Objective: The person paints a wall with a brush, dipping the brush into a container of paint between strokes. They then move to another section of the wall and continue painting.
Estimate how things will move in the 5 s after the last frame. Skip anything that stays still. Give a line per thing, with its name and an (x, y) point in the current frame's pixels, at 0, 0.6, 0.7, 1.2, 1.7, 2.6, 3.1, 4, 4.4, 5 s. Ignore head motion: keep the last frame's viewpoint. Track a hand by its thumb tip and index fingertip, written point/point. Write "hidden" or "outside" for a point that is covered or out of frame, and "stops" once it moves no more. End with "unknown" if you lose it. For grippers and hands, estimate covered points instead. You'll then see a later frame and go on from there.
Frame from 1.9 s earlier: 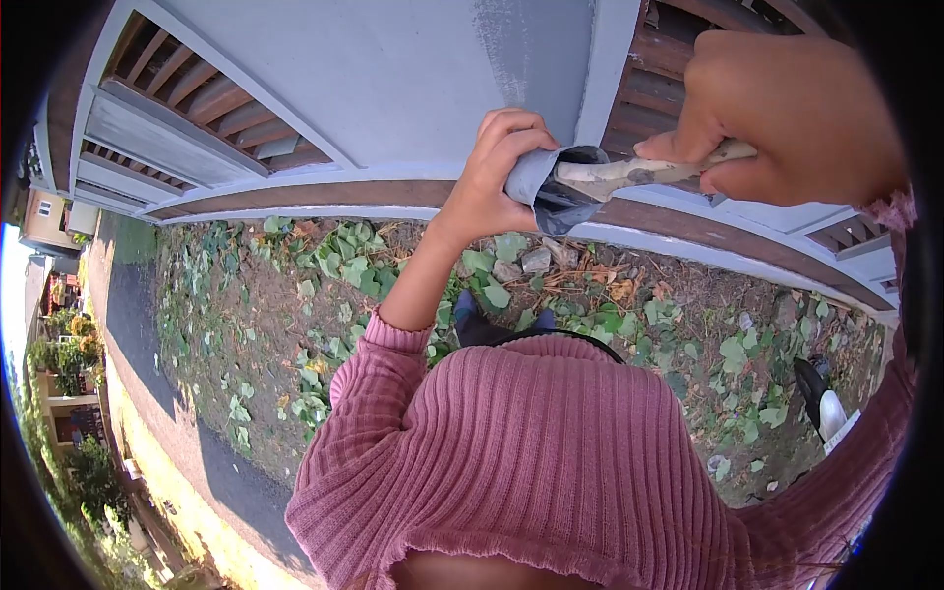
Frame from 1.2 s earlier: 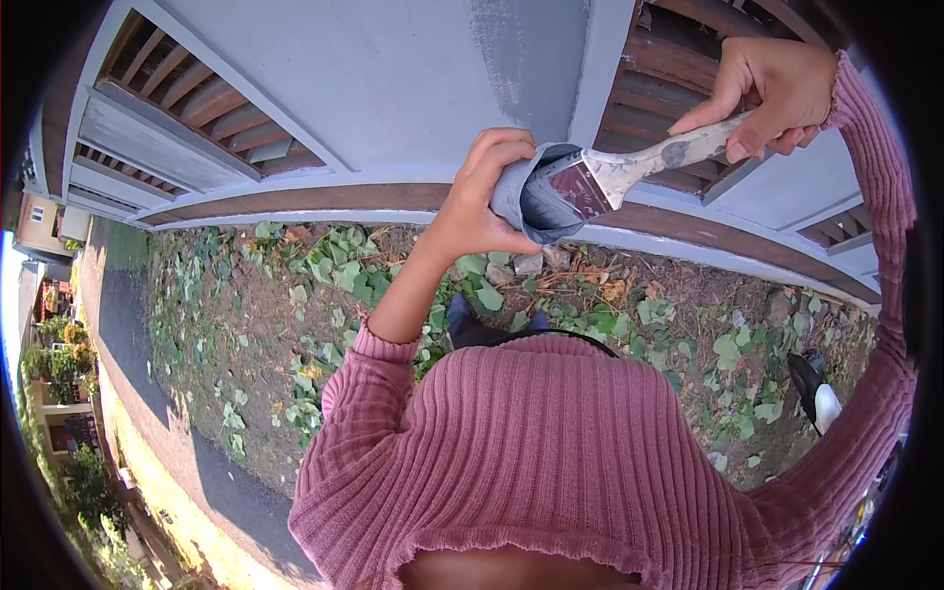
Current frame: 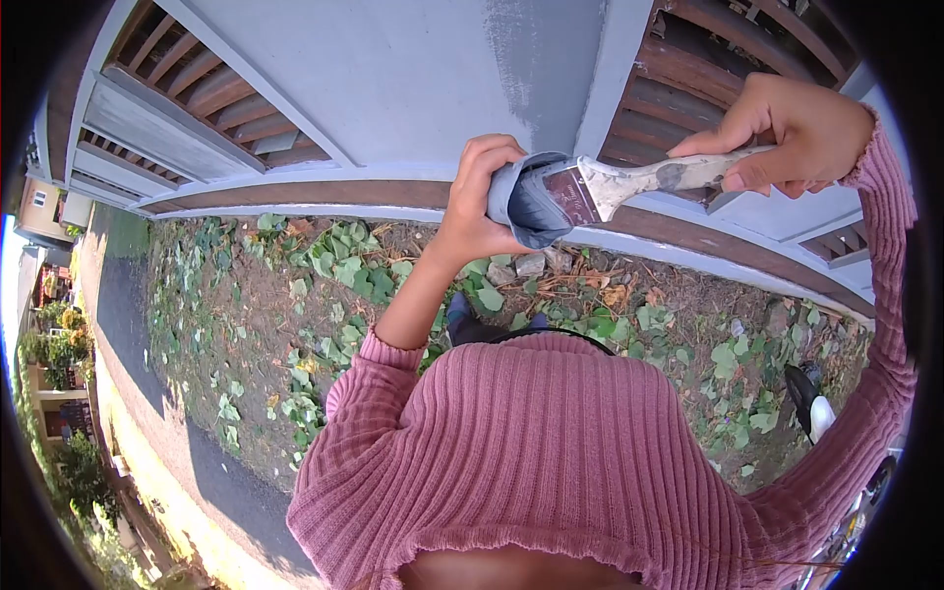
paintbrush with pale handle: (602, 186) (642, 183) (640, 184) (563, 87) outside outside (478, 174) (487, 97) (479, 27) outside
small gray paint cup: (531, 199) (505, 181) (507, 178) (441, 156) (361, 173) (369, 193) (372, 195) (361, 187) (361, 186) (352, 184)
left hand: (553, 235)/(530, 159) (531, 220)/(488, 139) (529, 216)/(487, 136) (467, 186)/(422, 135) (376, 199)/(352, 157) (377, 225)/(359, 164) (377, 226)/(369, 172) (366, 218)/(348, 161) (365, 216)/(353, 165) (357, 213)/(348, 165)
right hand: (732, 190)/(687, 160) (758, 204)/(716, 175) (751, 208)/(712, 182) (623, 183)/(601, 148) (465, 9)/outside (455, 59)/(464, 18) (478, 217)/(485, 199) (482, 157)/(497, 135) (471, 101)/(489, 75) outside

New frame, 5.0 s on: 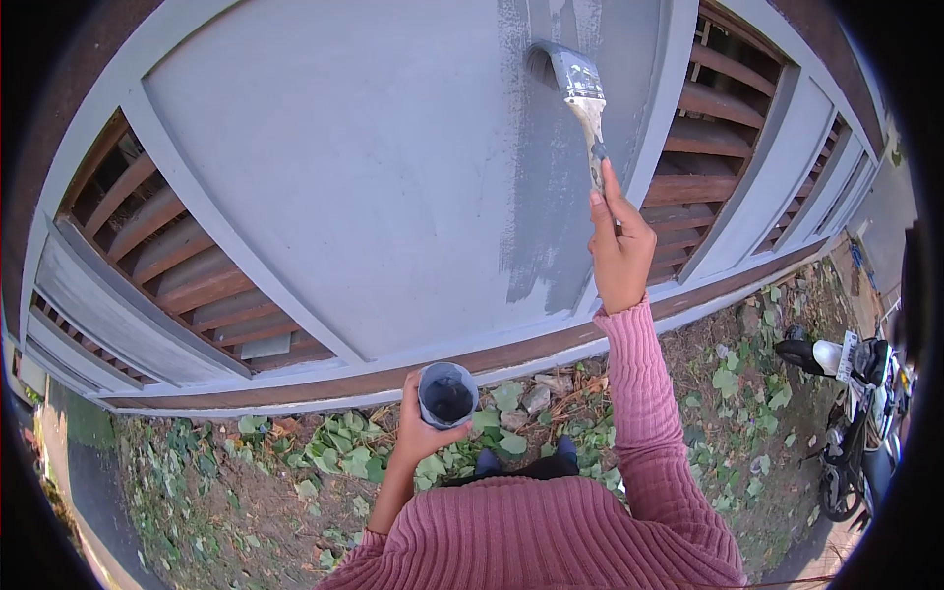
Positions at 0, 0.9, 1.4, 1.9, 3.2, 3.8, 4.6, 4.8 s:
paintbrush with pale handle: (586, 103) (558, 96) (536, 241) (532, 343) (582, 224) (600, 80) (536, 268) (533, 298)
small gray paint cup: (447, 395) (430, 406) (443, 399) (445, 400) (435, 395) (435, 400) (423, 406) (437, 407)
left hand: (466, 423)/(431, 375) (454, 433)/(416, 386) (461, 426)/(417, 369) (467, 429)/(430, 377) (458, 424)/(420, 372) (456, 428)/(420, 381) (450, 433)/(404, 378) (460, 436)/(420, 378)
right hand: (592, 199)/(604, 164) (572, 188)/(580, 150) (541, 315)/(547, 283) (541, 382)/(542, 365) (586, 293)/(595, 268) (606, 175)/(619, 140) (544, 331)/(548, 309) (536, 352)/(537, 345)

